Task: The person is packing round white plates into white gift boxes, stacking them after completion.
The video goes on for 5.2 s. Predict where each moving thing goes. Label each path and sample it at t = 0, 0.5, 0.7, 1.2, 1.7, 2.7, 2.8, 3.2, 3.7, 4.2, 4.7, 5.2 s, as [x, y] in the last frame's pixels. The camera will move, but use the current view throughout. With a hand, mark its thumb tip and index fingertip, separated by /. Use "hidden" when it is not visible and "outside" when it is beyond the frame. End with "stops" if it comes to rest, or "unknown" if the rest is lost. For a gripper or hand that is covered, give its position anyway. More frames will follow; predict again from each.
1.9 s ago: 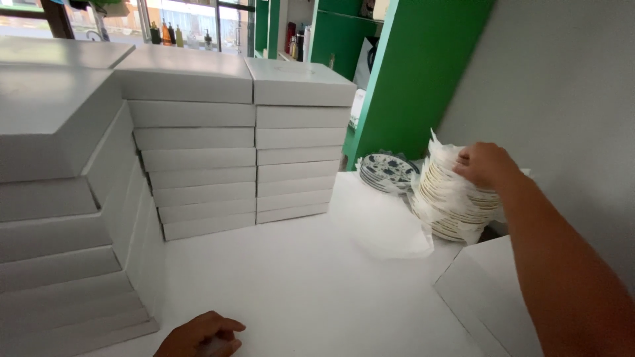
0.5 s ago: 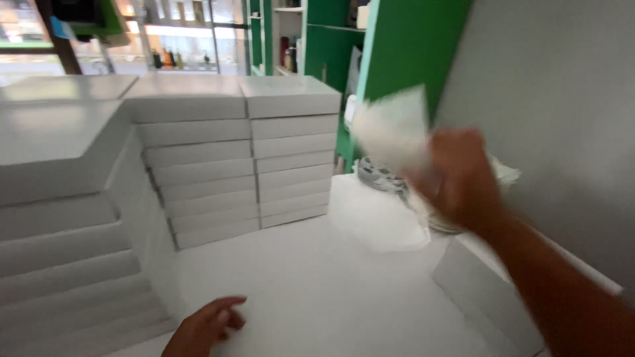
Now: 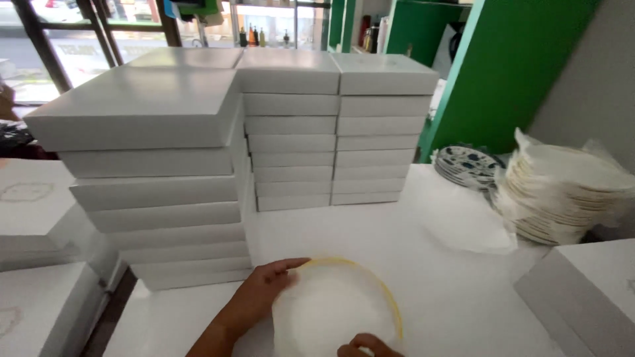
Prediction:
white plate with yellow rim: [339, 312] [323, 323] [326, 326] [325, 331] [329, 315] [320, 290] [322, 286] [378, 217] [390, 234] [384, 231] stops
thin white foam sheet: [332, 313] [318, 325] [319, 326] [500, 197] [465, 192] [460, 216] stops
thin white foam sheet: hidden hidden hidden hidden hidden hidden hidden [326, 327] [326, 327] [325, 324] [317, 261] [324, 330]
left hand: [295, 273]/[314, 262] [282, 290]/[314, 280] [292, 276]/[308, 288] [295, 286]/[294, 306] [292, 270]/[317, 283] [287, 273]/[279, 285] [284, 268]/[278, 278] [294, 269]/[298, 259] [313, 337]/[308, 321] [316, 305]/[314, 311] [252, 269]/[261, 271] outside

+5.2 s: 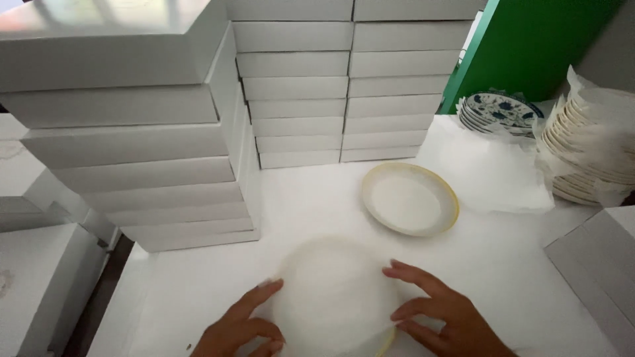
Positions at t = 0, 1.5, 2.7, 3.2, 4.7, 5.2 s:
white plate with yellow rim: [409, 199] [410, 201] [340, 301] stops
white gift box with gold emblem: [18, 161] [18, 161] [18, 161] [18, 161] [18, 161] outside
left hand: [278, 341]/[279, 349] [276, 349]/[278, 352] outside/[283, 354] outside/[281, 356] outside outside
right hand: [400, 321]/[394, 324] [455, 209]/[452, 208] [398, 275]/[368, 254] [386, 284]/[384, 256] unknown

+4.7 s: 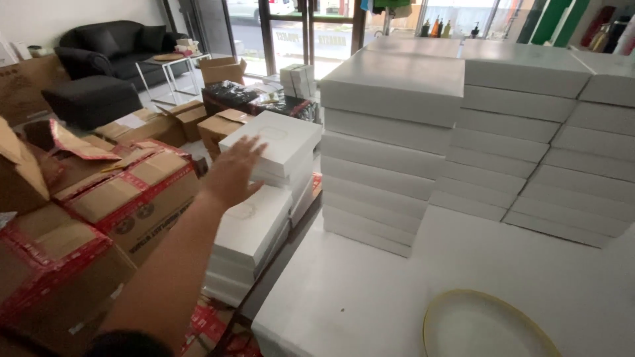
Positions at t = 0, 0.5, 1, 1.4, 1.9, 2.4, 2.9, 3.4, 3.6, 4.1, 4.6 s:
white gift box with gold emblem: [273, 141] [259, 124] [216, 132] [578, 184] [494, 236] [491, 252] [501, 252] [499, 257] stops
left hand: [260, 184]/[264, 148] [252, 147]/[241, 130] [119, 179]/[111, 137] [543, 197]/[529, 138] [556, 262]/[578, 222] [471, 242]/[437, 191] [477, 259]/[463, 217] [494, 287]/[481, 239] [501, 290]/[481, 242] [487, 288]/[474, 238] [481, 281]/[469, 242]

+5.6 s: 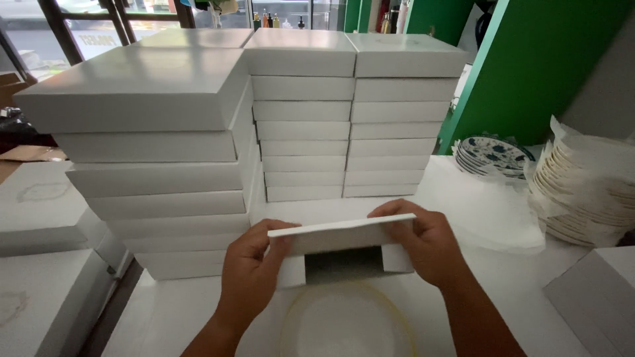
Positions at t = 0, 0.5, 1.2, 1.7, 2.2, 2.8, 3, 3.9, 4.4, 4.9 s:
white plate with yellow rim: [347, 327] [347, 327] [347, 327] [347, 327] [347, 327] [351, 340] [400, 345] [427, 343] [455, 341] [465, 341]
white gift box with gold emblem: [342, 248] [338, 238] [350, 245] [353, 236] [350, 238] [346, 221] [352, 233] [359, 234] [384, 254] [396, 272]
left hand: [286, 231]/[300, 236] [282, 230]/[292, 249] [292, 238]/[293, 230] [269, 239]/[272, 221] [285, 278]/[321, 253] [303, 283]/[330, 242] [313, 296]/[307, 301] [336, 308]/[341, 304] [367, 355]/[368, 330] outside/[395, 355]
right hand: [389, 216]/[374, 224] [386, 236]/[397, 203] [406, 235]/[393, 232] [418, 220]/[407, 222] [411, 227]/[399, 221] [409, 347]/[388, 326] [444, 324]/[423, 313] outside/[471, 343] outside/[500, 352] [488, 349]/[484, 338]

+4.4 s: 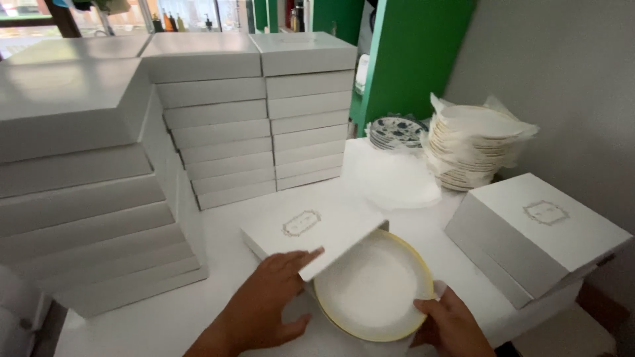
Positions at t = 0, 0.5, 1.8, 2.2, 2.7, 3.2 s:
white plate with yellow rim: [373, 285] [376, 280] hidden hidden [279, 213] [278, 220]
white gift box with gold emblem: [310, 230] [324, 244] [290, 234] [310, 272] [286, 240] [286, 244]
left hand: [308, 318]/[306, 298] [347, 349]/[334, 313] [250, 255]/[268, 249] [239, 259]/[271, 271] [227, 249]/[214, 220] [250, 259]/[221, 224]
right hand: [416, 297]/[414, 287] [401, 285]/[400, 278] [407, 240]/[406, 214] [305, 235]/[300, 189] [299, 245]/[324, 219] [311, 244]/[331, 202]

